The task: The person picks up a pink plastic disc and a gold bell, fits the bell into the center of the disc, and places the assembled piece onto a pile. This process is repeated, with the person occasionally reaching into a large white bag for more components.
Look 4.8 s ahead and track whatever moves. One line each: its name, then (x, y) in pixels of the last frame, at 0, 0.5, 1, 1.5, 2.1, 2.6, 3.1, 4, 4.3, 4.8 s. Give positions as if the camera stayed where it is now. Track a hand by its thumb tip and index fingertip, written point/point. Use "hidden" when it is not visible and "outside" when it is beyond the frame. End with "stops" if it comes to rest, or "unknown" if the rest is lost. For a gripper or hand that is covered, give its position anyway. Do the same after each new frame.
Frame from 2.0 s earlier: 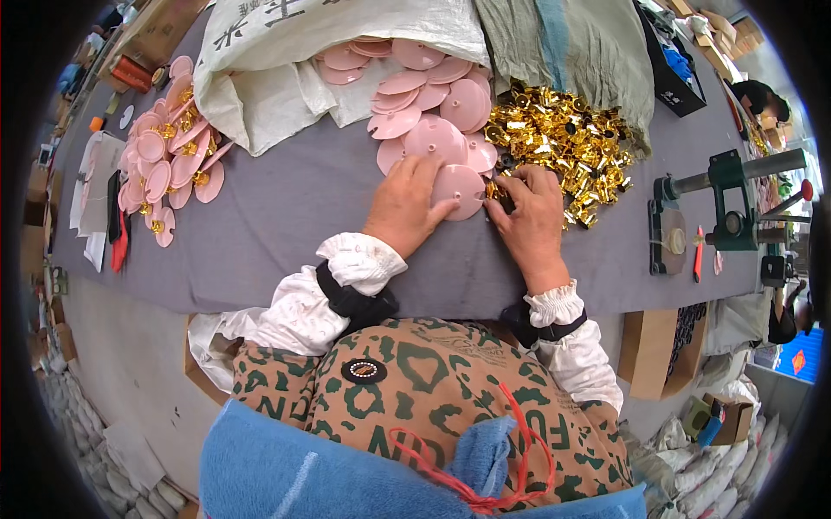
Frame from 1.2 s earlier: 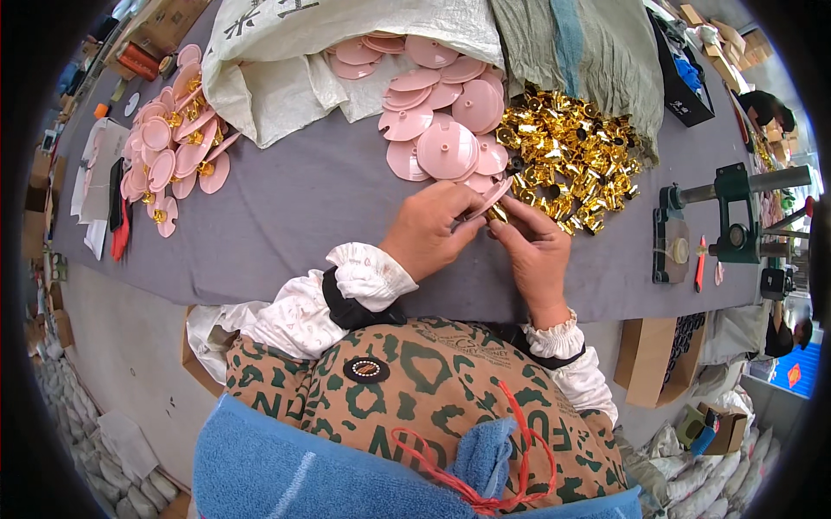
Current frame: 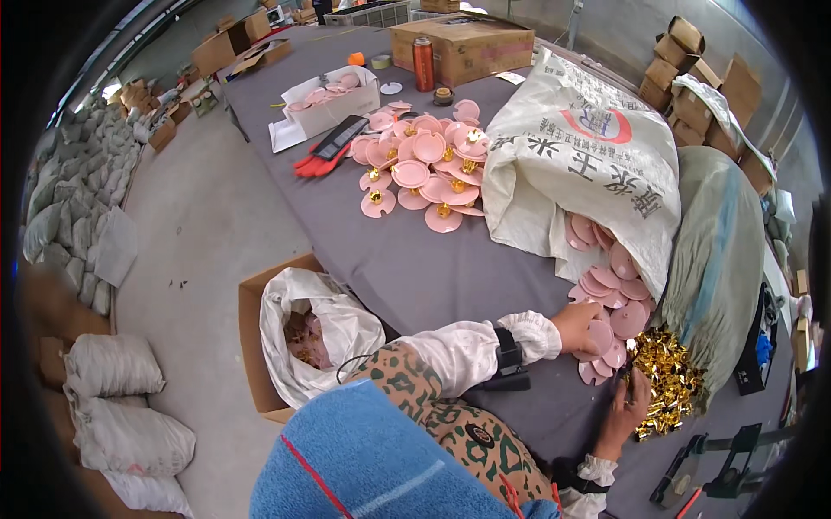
pink plastic disc: (595, 339) (597, 333) (608, 325) (614, 354) (592, 369) (560, 351) hidden hidden hidden hidden
gold bell: (625, 374) (607, 363) (606, 346) (599, 356) (592, 385) (560, 368) hidden hidden hidden hidden
pink plastic disc: hidden hidden hidden hidden (589, 319) (589, 319) (589, 319) (605, 370) (606, 383) (483, 160)
gold bell: hidden hidden hidden hidden hidden hidden hidden (606, 388) (599, 394) (497, 176)
left hand: (593, 349)/(597, 321) (591, 327)/(598, 311) (598, 335)/(606, 313) (589, 344)/(592, 333) (582, 384)/(583, 376) (547, 355)/(548, 345) (562, 286)/(577, 269) (595, 385)/(606, 372) (591, 391)/(614, 379) (502, 191)/(504, 169)
right hand: (623, 384)/(634, 371) (607, 369)/(614, 357) (599, 347)/(612, 330) (594, 362)/(603, 349) (589, 393)/(603, 383) (573, 399)/(589, 390) (616, 399)/(624, 389) (604, 393)/(616, 386) (595, 399)/(608, 391) (616, 410)/(629, 400)

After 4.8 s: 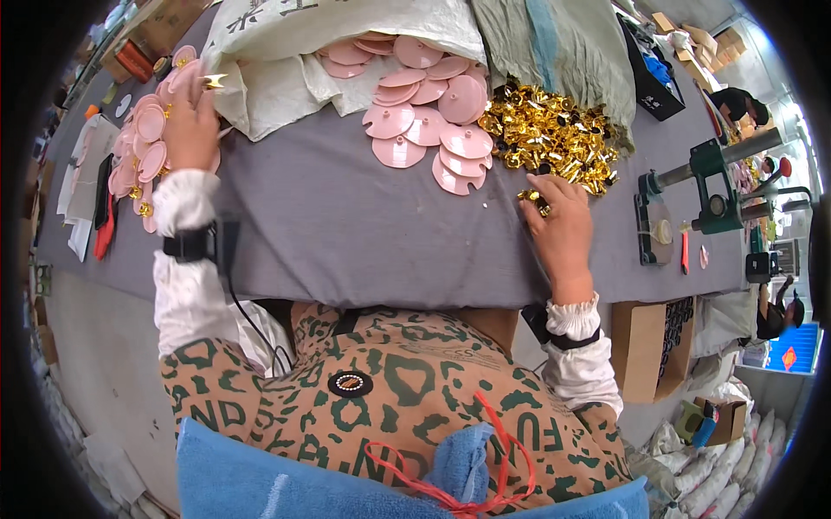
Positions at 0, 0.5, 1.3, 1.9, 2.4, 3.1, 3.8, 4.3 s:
pink plastic disc: (466, 140) (472, 142) (496, 164) (502, 163) (499, 184) (332, 195) (202, 219) (202, 219)
gold bell: (541, 205) (536, 196) (502, 182) (511, 193) (500, 203) (344, 204) (216, 217) (216, 217)
pink plastic disc: hidden hidden (462, 157) (462, 157) (462, 157) (462, 157) (467, 163) (448, 147)
gold bell: hidden (530, 221) (530, 221) hidden hidden (529, 206) (522, 206) (509, 200)
left hand: (224, 89)/(217, 69) (464, 140)/(466, 130) (490, 188)/(486, 176) (489, 187)/(488, 173) (481, 207)/(488, 193) (408, 115)/(401, 88) (466, 185)/(467, 161) (431, 141)/(439, 132)
right hand: (528, 202)/(534, 184) (542, 194)/(541, 185) (504, 195)/(512, 174) (508, 204)/(518, 182) (508, 202)/(503, 186) (536, 222)/(539, 205) (515, 213)/(528, 196) (502, 212)/(507, 193)

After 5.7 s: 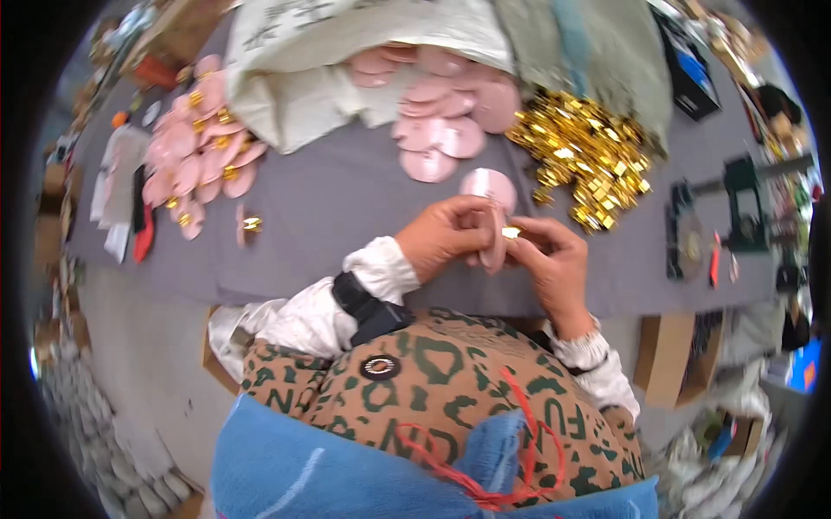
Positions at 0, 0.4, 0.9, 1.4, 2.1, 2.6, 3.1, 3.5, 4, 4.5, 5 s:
pink plastic disc: (493, 236) (313, 245) (214, 184) hidden hidden hidden hidden hidden hidden hidden hidden
pink plastic disc: (488, 193) (488, 193) (488, 193) (488, 193) (513, 198) (523, 206) (521, 204) (515, 214) (215, 131) hidden hidden
gold bell: hidden (553, 203) (553, 203) (556, 204) (530, 214) (542, 215) (537, 218) (525, 222) hidden hidden hidden
gold bell: hidden hidden hidden hidden hidden hidden hidden hidden (538, 173) (557, 219) (568, 252)
left hand: (495, 238)/(506, 212) (310, 238)/(313, 225) (228, 178)/(222, 173) (360, 168)/(366, 152) (512, 217)/(510, 195) (522, 225)/(518, 209) (520, 223)/(518, 205) (509, 232)/(511, 218) (217, 135)/(199, 126) (477, 111)/(465, 84) (427, 53)/(425, 51)
right hand: (513, 246)/(513, 224) (497, 233)/(492, 201) (521, 247)/(518, 236) (561, 219)/(561, 198) (531, 230)/(539, 213) (538, 232)/(540, 218) (540, 232)/(546, 215) (528, 226)/(527, 215) (541, 180)/(539, 165) (548, 228)/(559, 205) (563, 256)/(568, 239)

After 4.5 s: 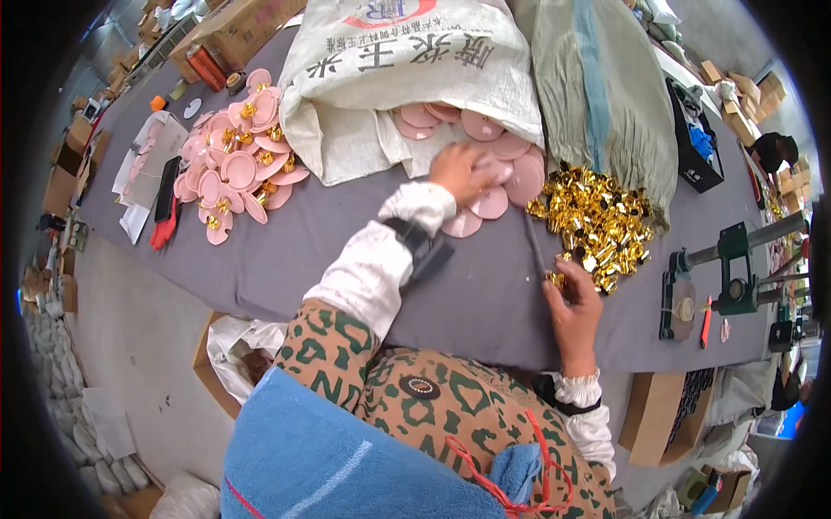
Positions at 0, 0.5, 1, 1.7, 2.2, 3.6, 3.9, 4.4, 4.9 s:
bunch of pink plastic discs: hidden hidden hidden (444, 123) (474, 137) (474, 167) (486, 175) stops
gold bell: (556, 278) (563, 308) (563, 304) (564, 302) (565, 300) (558, 286) (552, 294) (528, 285) (529, 288)
left hand: (490, 174)/(481, 147) (449, 112)/(447, 109) (443, 103)/(441, 110) (401, 122)/(398, 114) (441, 132)/(439, 126) (464, 214)/(467, 190) (456, 237)/(463, 198) (464, 241)/(464, 228) (453, 229)/(451, 219)
right hand: (547, 285)/(558, 265) (558, 311)/(564, 296) (559, 307)/(566, 291) (560, 302)/(566, 286) (559, 301)/(566, 284) (549, 290)/(562, 272) (551, 303)/(561, 286) (525, 297)/(536, 279) (525, 298)/(535, 280)

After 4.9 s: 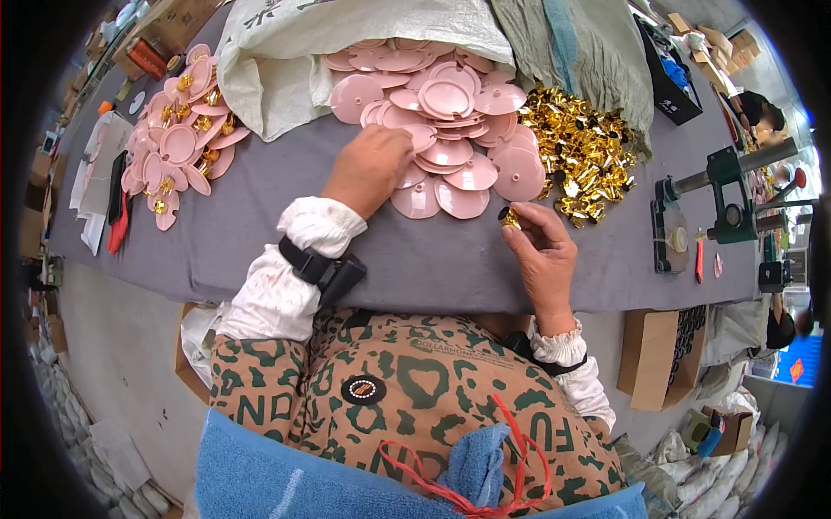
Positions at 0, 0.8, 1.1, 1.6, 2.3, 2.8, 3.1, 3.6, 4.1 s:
pink plastic disc: (410, 138) (489, 201) (467, 210) (194, 90) hidden hidden hidden hidden hidden
gold bell: (509, 217) (496, 211) (481, 224) (207, 99) hidden hidden hidden hidden hidden
pink plastic disc: hidden (397, 166) (397, 166) (397, 166) (397, 164) (404, 172) (425, 186) (472, 209) (438, 204)
gold bell: hidden hidden hidden (570, 210) (574, 228) (563, 231) (499, 223) (488, 225) (448, 221)
left hand: (414, 159)/(411, 148) (475, 225)/(469, 214) (448, 223)/(444, 214) (228, 91)/(214, 78) (401, 178)/(383, 143) (403, 181)/(398, 128) (424, 195)/(420, 182) (470, 229)/(468, 218) (417, 216)/(420, 205)
right hand: (506, 229)/(515, 207) (493, 221)/(503, 200) (504, 227)/(508, 208) (574, 221)/(575, 214) (570, 236)/(582, 225) (558, 239)/(567, 226) (502, 233)/(512, 211) (484, 237)/(494, 215) (504, 233)/(510, 213)

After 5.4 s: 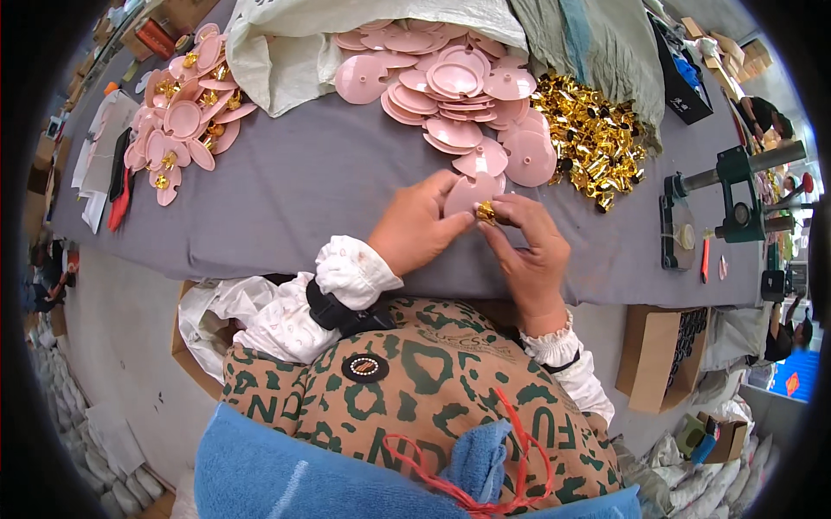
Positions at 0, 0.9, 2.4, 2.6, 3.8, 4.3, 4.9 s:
pink plastic disc: (470, 200) (210, 87) hidden hidden hidden hidden hidden
pink plastic disc: hidden hidden (518, 173) (515, 171) (528, 176) (181, 36) hidden
gold bell: hidden (577, 187) (567, 208) (565, 209) (524, 197) hidden hidden
left hand: (464, 213)/(465, 187) (231, 97)/(223, 91) (511, 179)/(536, 152) (518, 190)/(521, 149) (513, 200)/(524, 180) (204, 34)/(195, 15) (458, 169)/(458, 145)
right hand: (492, 224)/(504, 204) (578, 204)/(589, 182) (563, 218)/(574, 204) (559, 219)/(573, 204) (520, 213)/(536, 190) (559, 203)/(572, 187) (553, 215)/(563, 199)

